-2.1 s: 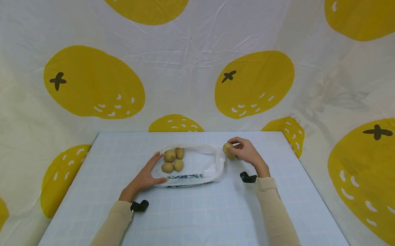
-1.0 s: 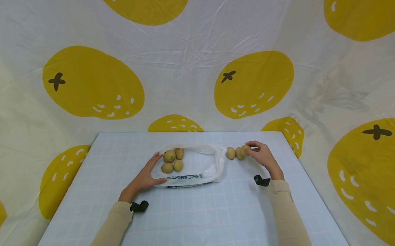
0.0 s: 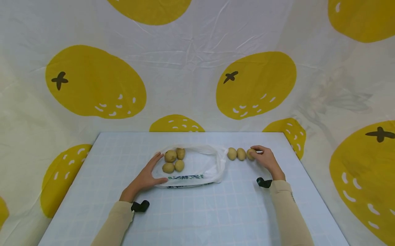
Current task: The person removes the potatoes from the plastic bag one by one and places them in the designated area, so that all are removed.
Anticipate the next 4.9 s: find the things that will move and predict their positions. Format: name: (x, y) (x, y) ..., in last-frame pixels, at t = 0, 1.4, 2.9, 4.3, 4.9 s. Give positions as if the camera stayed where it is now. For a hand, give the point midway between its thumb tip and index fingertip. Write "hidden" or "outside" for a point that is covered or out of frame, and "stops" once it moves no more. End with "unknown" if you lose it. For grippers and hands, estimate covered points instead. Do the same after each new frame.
right hand: (252, 150) (252, 151) (232, 142) (202, 144) (183, 147)

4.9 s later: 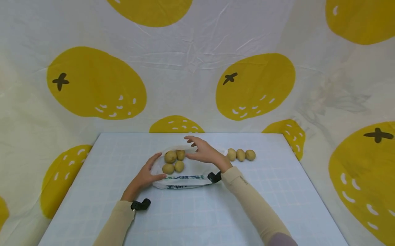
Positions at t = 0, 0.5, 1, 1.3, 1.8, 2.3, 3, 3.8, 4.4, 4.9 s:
large round yellow potato: (170, 157) (170, 157) (170, 157) (170, 157) (170, 157) (170, 157) (169, 158) (172, 153) (180, 152) (191, 148)
right hand: (183, 147) (179, 151) (172, 154) (171, 154) (168, 156) (168, 156) (168, 158) (170, 153) (178, 151) (190, 148)

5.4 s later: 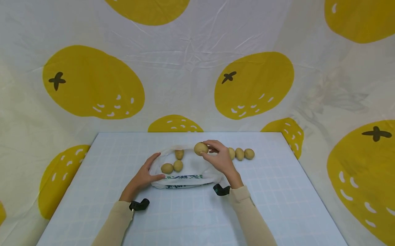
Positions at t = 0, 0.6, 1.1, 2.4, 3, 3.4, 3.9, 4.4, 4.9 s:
large round yellow potato: (201, 149) (224, 149) (240, 151) (260, 154) stops
right hand: (202, 149) (226, 150) (241, 151) (264, 154) (265, 154) (264, 154) stops

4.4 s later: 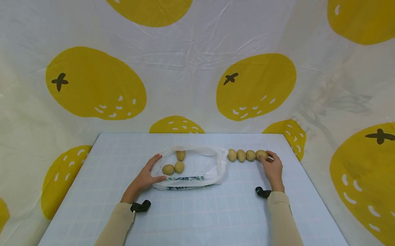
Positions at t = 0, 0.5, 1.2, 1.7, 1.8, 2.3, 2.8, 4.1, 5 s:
right hand: (265, 154) (264, 155) (263, 150) (244, 143) (239, 142) (215, 139) (202, 140) (173, 155) (165, 167)

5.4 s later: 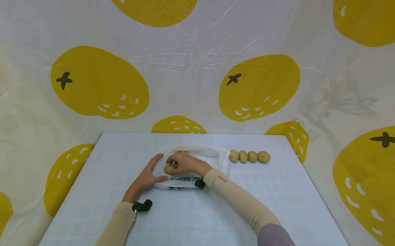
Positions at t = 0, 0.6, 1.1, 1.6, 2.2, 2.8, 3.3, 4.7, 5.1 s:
oval yellow potato: (170, 169) (170, 169) (169, 168) (168, 164) (173, 163) (183, 162) (198, 160) (234, 161) (235, 162)
right hand: (167, 169) (166, 171) (166, 168) (165, 166) (171, 165) (182, 164) (198, 162) (235, 162) (236, 162)

